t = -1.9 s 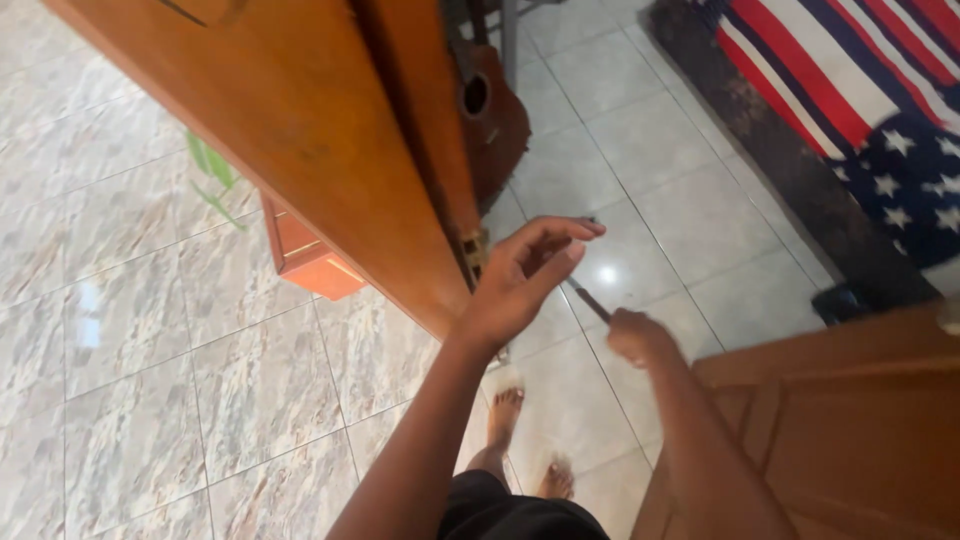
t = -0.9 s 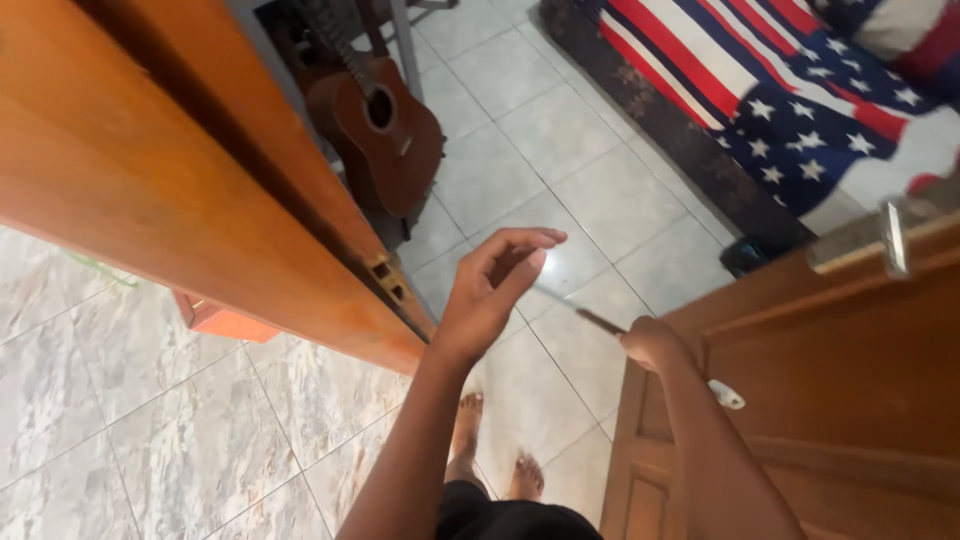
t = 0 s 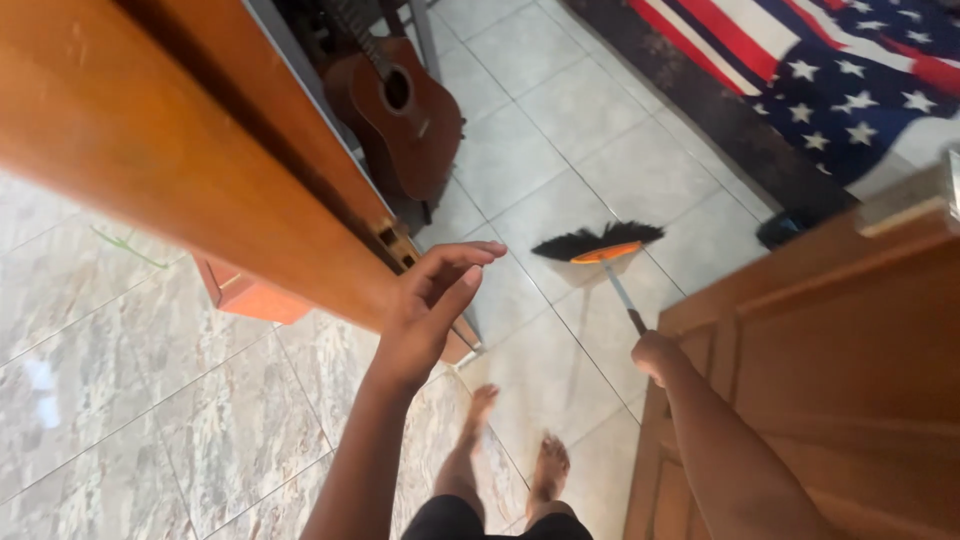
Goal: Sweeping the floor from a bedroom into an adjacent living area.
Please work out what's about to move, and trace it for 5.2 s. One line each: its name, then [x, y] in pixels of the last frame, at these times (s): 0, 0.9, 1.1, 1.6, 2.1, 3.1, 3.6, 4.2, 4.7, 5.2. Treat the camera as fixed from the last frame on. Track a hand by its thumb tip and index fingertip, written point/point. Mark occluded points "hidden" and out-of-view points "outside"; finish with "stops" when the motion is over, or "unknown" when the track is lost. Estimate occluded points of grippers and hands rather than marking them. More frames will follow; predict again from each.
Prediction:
broom with orange head and black bristles: [619, 288] [538, 472] [547, 423] [459, 322] [467, 339] [534, 470] [574, 361] [514, 442] outside outside
left hand: [479, 275]/[492, 262] [295, 523]/[321, 511] [319, 508]/[346, 497] [283, 449]/[308, 430] [249, 463]/[276, 443] outside [284, 472]/[309, 454] [155, 454]/[185, 446] outside outside
right hand: [646, 358]/[648, 355] outside [560, 533]/[573, 498] [503, 377]/[498, 355] [510, 404]/[514, 391] outside [579, 435]/[576, 428] outside/[522, 528] outside outside

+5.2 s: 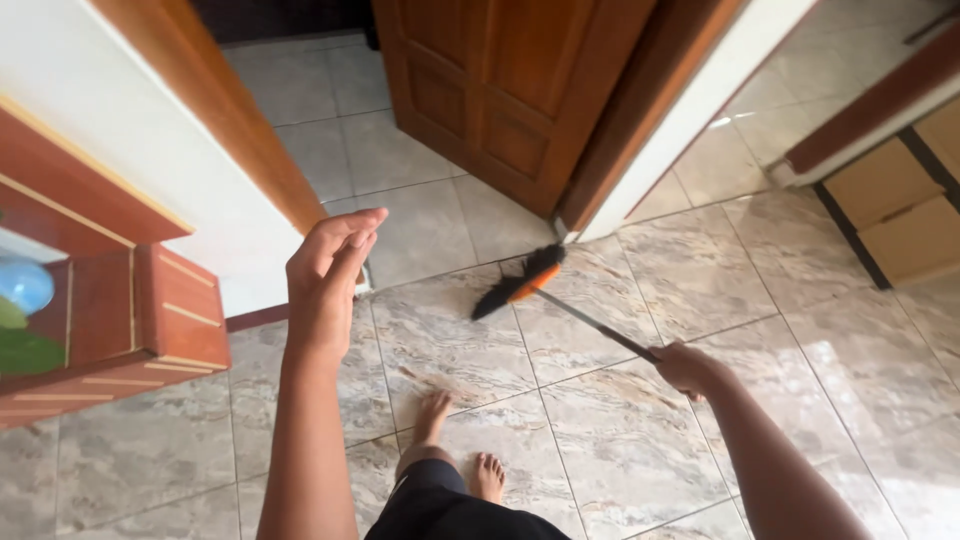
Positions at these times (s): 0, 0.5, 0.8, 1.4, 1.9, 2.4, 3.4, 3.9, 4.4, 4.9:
broom with orange head and black bristles: [571, 310] [434, 200] [346, 191] [444, 253] [588, 351] [574, 280] [424, 160] [542, 254] [673, 379] [586, 308]
left hand: [361, 230]/[371, 216] [321, 131]/[330, 126] [261, 119]/[272, 113] [300, 135]/[312, 130] [461, 202]/[471, 193] [427, 132]/[440, 127] [305, 109]/[317, 105] [403, 130]/[411, 129] [502, 225]/[508, 219] [426, 144]/[434, 143]
right hand: [666, 360]/[647, 349] [509, 250]/[500, 240] [407, 227]/[401, 216] [519, 310]/[507, 292] [705, 426]/[683, 402] [712, 354]/[691, 331] [492, 194]/[490, 191] [615, 309]/[610, 310] [773, 477]/[764, 480] [688, 387]/[677, 372]

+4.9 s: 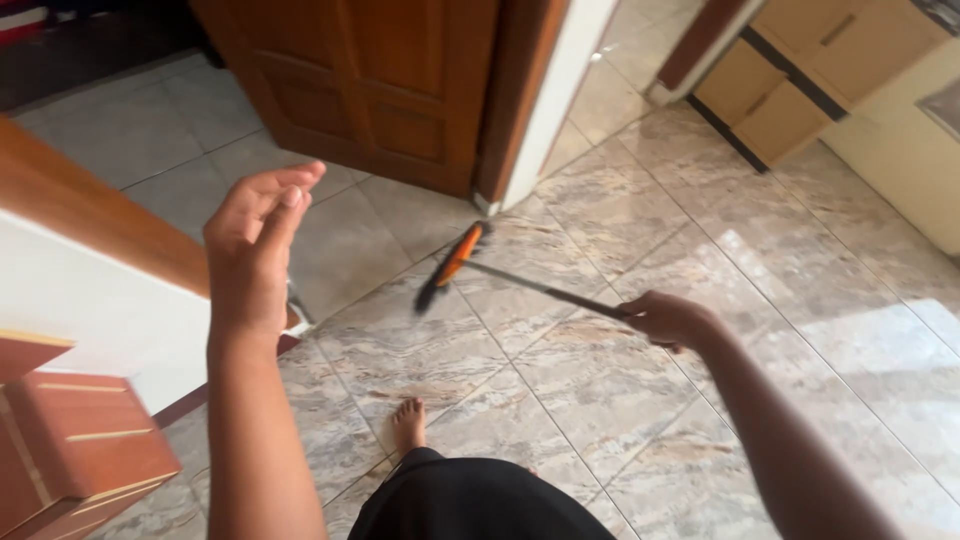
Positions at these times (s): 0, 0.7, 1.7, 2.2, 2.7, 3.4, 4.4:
broom with orange head and black bristles: [519, 280] [390, 309] [687, 321] [522, 373] outside [565, 446] [666, 343]
left hand: [298, 187]/[307, 182] [207, 338]/[229, 318] [588, 484]/[579, 461] outside outside outside outside
right hand: [629, 322]/[616, 312] [487, 320]/[483, 316] [795, 352]/[795, 356] [653, 374]/[635, 371] [512, 499]/[508, 505] [677, 442]/[682, 435] [780, 352]/[778, 353]

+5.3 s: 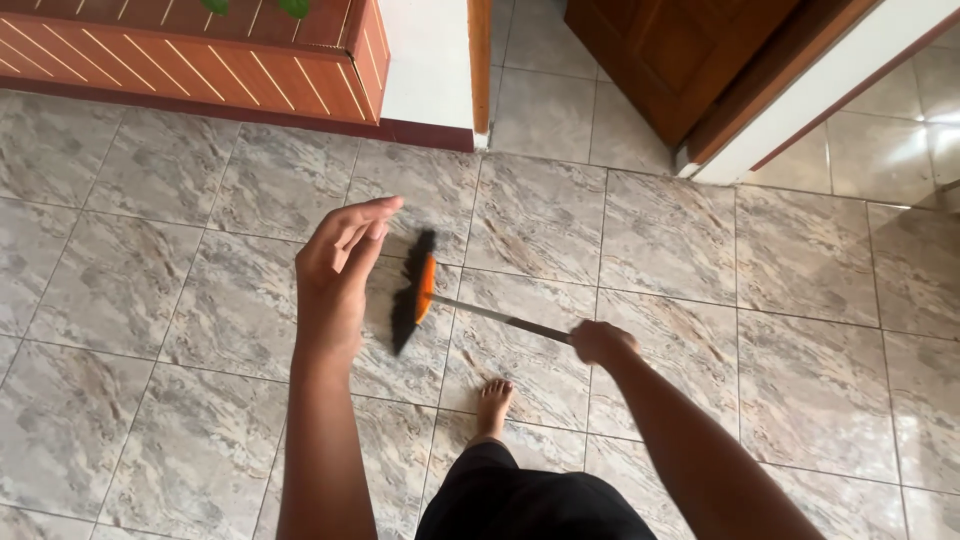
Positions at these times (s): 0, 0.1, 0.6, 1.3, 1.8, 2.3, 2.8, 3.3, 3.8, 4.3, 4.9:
broom with orange head and black bristles: [477, 310] [506, 323] [715, 410] [849, 455] [481, 420] [482, 531] outside outside outside outside outside
left hand: [384, 226]/[392, 218] [404, 252]/[413, 246] [564, 465]/[564, 442] outside outside outside outside outside outside outside outside
right hand: [574, 342]/[577, 344] [612, 358]/[606, 358] [849, 495]/[848, 492] outside [620, 494]/[597, 475] outside outside outside outside outside outside

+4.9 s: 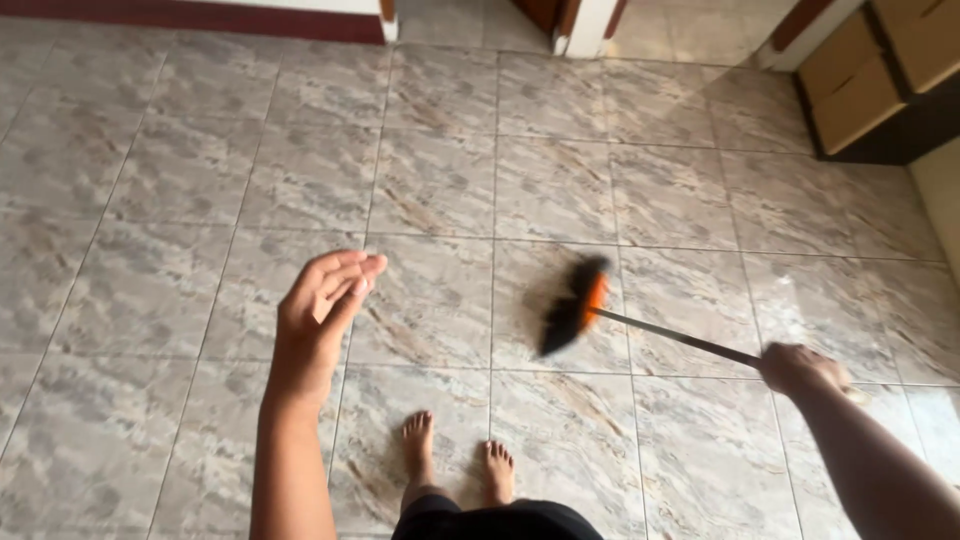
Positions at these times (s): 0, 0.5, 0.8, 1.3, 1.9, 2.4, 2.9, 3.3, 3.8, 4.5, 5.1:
broom with orange head and black bristles: [648, 328] [695, 308] [506, 272] [409, 281] [569, 264] [654, 275] [400, 266] [432, 322] [644, 366] [530, 316] [403, 404]
left hand: [361, 281]/[362, 258] [377, 268]/[379, 246] [341, 290]/[345, 268] [218, 297]/[229, 274] [194, 192]/[213, 183] [169, 182]/[197, 174] [152, 187]/[204, 187] [169, 298]/[214, 280] [214, 343]/[260, 322] [168, 445]/[218, 412] outside/[67, 498]
right hand: [770, 357]/[776, 375] [818, 348]/[820, 371] [625, 319]/[614, 307] [505, 307]/[504, 304] [665, 300]/[669, 301] [742, 351]/[745, 360] [496, 326]/[493, 316] [537, 360]/[524, 346] [741, 401]/[745, 409] [647, 384]/[640, 374] [512, 417]/[500, 405]

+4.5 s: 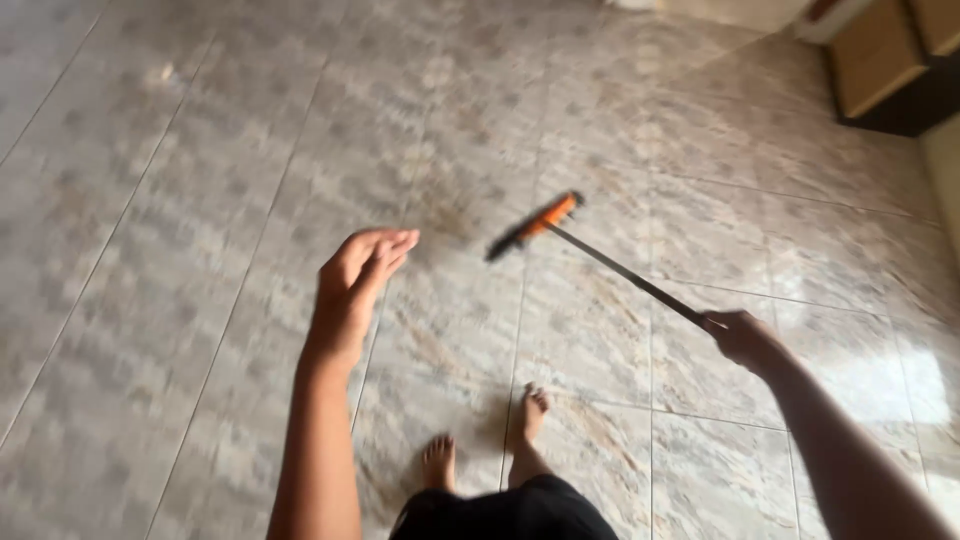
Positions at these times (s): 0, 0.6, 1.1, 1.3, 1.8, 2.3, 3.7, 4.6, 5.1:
broom with orange head and black bristles: [597, 256] [473, 321] [656, 366] [725, 386] [615, 306] [422, 380] [699, 441] [456, 507] outside
left hand: [380, 240]/[400, 235] [304, 294]/[307, 261] [414, 297]/[419, 270] [448, 293]/[456, 277] [441, 292]/[450, 278] [366, 380]/[382, 354] [370, 522]/[396, 475] outside outside
right hand: [706, 322]/[698, 316] [576, 341]/[562, 333] [772, 424]/[756, 414] [817, 437]/[816, 440] [717, 383]/[699, 367] [515, 411]/[507, 405] outside/[797, 533] outside outside

